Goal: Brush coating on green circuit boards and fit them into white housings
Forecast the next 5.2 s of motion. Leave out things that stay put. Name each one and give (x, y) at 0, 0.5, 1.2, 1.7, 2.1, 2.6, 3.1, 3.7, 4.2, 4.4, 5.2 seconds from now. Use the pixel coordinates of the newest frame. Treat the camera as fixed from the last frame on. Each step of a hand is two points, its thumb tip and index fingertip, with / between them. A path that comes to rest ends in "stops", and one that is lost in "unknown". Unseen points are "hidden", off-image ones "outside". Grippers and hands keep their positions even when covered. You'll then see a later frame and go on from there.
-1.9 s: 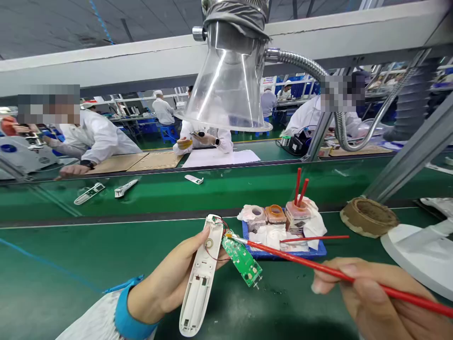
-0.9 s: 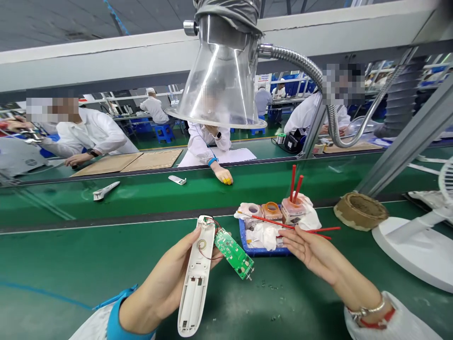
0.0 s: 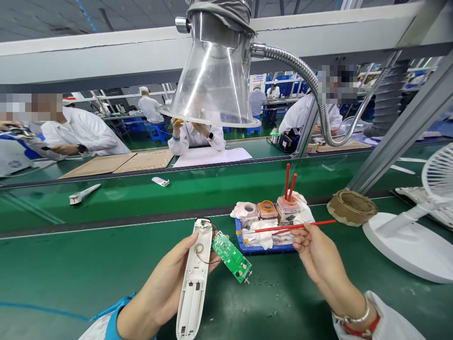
long red-handled brush: (289, 228) (274, 230) stops
white plastic housing: (195, 279) (204, 282) (233, 265) (232, 248) (233, 242) (241, 240) (246, 243) (246, 252) (242, 265) (241, 268) (244, 262)
green circuit board with display: (231, 257) (243, 269) (266, 269) (248, 265) (252, 264) (251, 258) (256, 257) (261, 258) (253, 265) (253, 268) (253, 258)
left hand: (203, 235)/(212, 233) (213, 238)/(226, 240) (241, 248)/(230, 214) (229, 246)/(248, 227) (228, 246)/(250, 238) (247, 250)/(259, 249) (246, 251)/(259, 260) (256, 257)/(263, 251) (248, 247)/(260, 261) (247, 252)/(264, 265) (246, 263)/(238, 222)
right hand: (300, 225)/(298, 226) (280, 227)/(282, 240) (264, 261)/(252, 262) (241, 273)/(239, 243) (246, 266)/(238, 241) (247, 260)/(251, 235) (249, 257)/(254, 227) (256, 248)/(253, 231) (253, 266)/(251, 231) (254, 272)/(254, 237) (258, 269)/(255, 238)

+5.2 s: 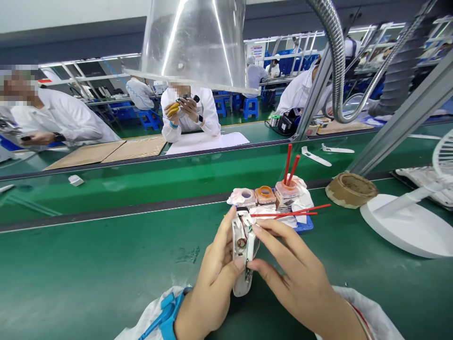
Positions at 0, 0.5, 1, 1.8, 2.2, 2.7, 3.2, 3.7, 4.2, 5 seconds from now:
white plastic housing: (241, 253) (244, 253) (246, 254) (245, 264) (242, 262) (244, 258) (248, 259) (248, 261) (241, 244) (241, 245)
green circuit board with display: (251, 248) (249, 246) (250, 248) (252, 258) (251, 258) (251, 259) (250, 254) (247, 250) (239, 236) (240, 236)
left hand: (244, 254)/(235, 210) (251, 251)/(240, 213) (247, 246)/(238, 211) (241, 234)/(248, 217) (246, 236)/(250, 221) (237, 243)/(239, 216) (250, 254)/(236, 217) (249, 239)/(238, 209) (243, 225)/(230, 202) (244, 226)/(229, 205)
right hand: (257, 259)/(254, 228) (257, 255)/(251, 231) (256, 253)/(249, 229) (253, 266)/(252, 234) (255, 267)/(252, 236) (257, 262)/(248, 237) (261, 255)/(250, 234) (251, 258)/(268, 220) (238, 252)/(233, 230) (241, 258)/(230, 230)

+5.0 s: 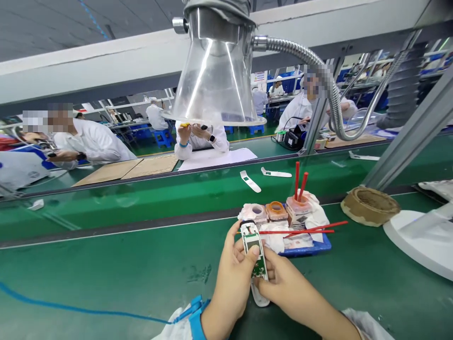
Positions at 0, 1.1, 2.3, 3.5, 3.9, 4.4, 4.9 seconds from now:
white plastic housing: (255, 264) (243, 267) (235, 262) (234, 256) (236, 259) stops
green circuit board with display: (254, 255) (240, 254) (234, 252) (234, 249) (238, 254) (238, 252) (237, 245)
left hand: (258, 244)/(241, 222) (245, 235)/(235, 221) (241, 237)/(227, 216) (247, 244)/(230, 216) (253, 251)/(237, 219) (248, 245)/(233, 214) (237, 230)/(232, 211)
right hand: (256, 280)/(243, 248) (256, 276)/(254, 286) (234, 267)/(229, 240) (236, 255)/(234, 252) (234, 263)/(232, 243) (234, 270)/(231, 238) (236, 288)/(232, 238)

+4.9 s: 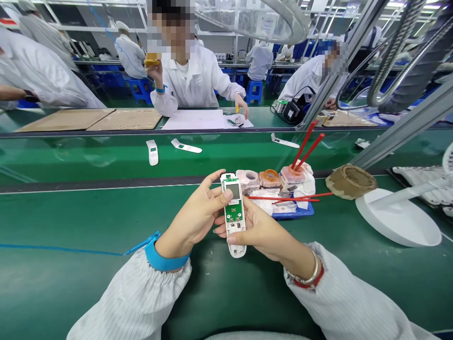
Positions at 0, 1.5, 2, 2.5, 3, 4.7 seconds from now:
long red-handled brush: (276, 199) (276, 199) (276, 199) (276, 199) (286, 193) (370, 160)
white plastic housing: (234, 215) (211, 144) (224, 117) hidden hidden hidden
green circuit board with display: (234, 203) (212, 141) (225, 113) hidden hidden hidden
left hand: (234, 188)/(227, 172) (214, 132)/(209, 130) (258, 224)/(264, 211) (288, 224)/(298, 219) (257, 193)/(256, 196) (204, 196)/(212, 185)

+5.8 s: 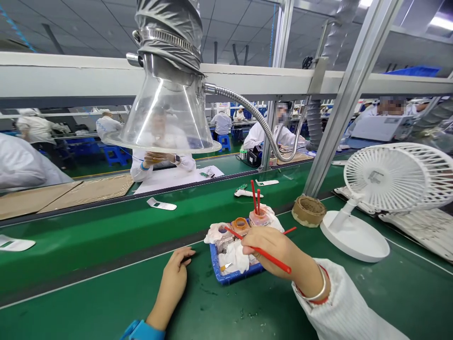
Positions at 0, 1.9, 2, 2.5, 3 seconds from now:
long red-handled brush: (255, 247) (260, 255) (263, 259) (271, 268) (271, 262)
white plastic housing: hidden (191, 208) (180, 212) (153, 270) (159, 300)
green circuit board with display: hidden (197, 200) (191, 200) (180, 242) (197, 268)
left hand: (184, 264)/(195, 254) (192, 199)/(188, 197) (182, 203)/(177, 200) (159, 241)/(162, 240) (165, 254)/(176, 256)
right hand: (249, 246)/(244, 257) (276, 259)/(264, 270) (273, 263)/(261, 275) (270, 269)/(259, 279) (265, 265)/(259, 271)

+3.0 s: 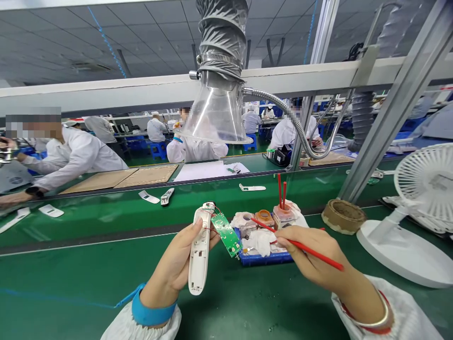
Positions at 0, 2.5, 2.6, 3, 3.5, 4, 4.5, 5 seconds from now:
long red-handled brush: (292, 242) hidden (328, 256) (281, 238) (274, 238) (267, 238) stops
white plastic housing: (200, 249) (210, 258) (208, 258) (200, 252) (224, 269) (232, 259) (227, 246) (234, 249)
green circuit board with display: (227, 235) (239, 248) (237, 246) (228, 239) (253, 266) (269, 274) (239, 271) (240, 269)
left hand: (204, 220)/(212, 223) (219, 233)/(222, 233) (216, 232)/(221, 233) (208, 229)/(212, 224) (238, 246)/(240, 245) (242, 245)/(243, 227) (224, 250)/(242, 229) (234, 256)/(250, 255)

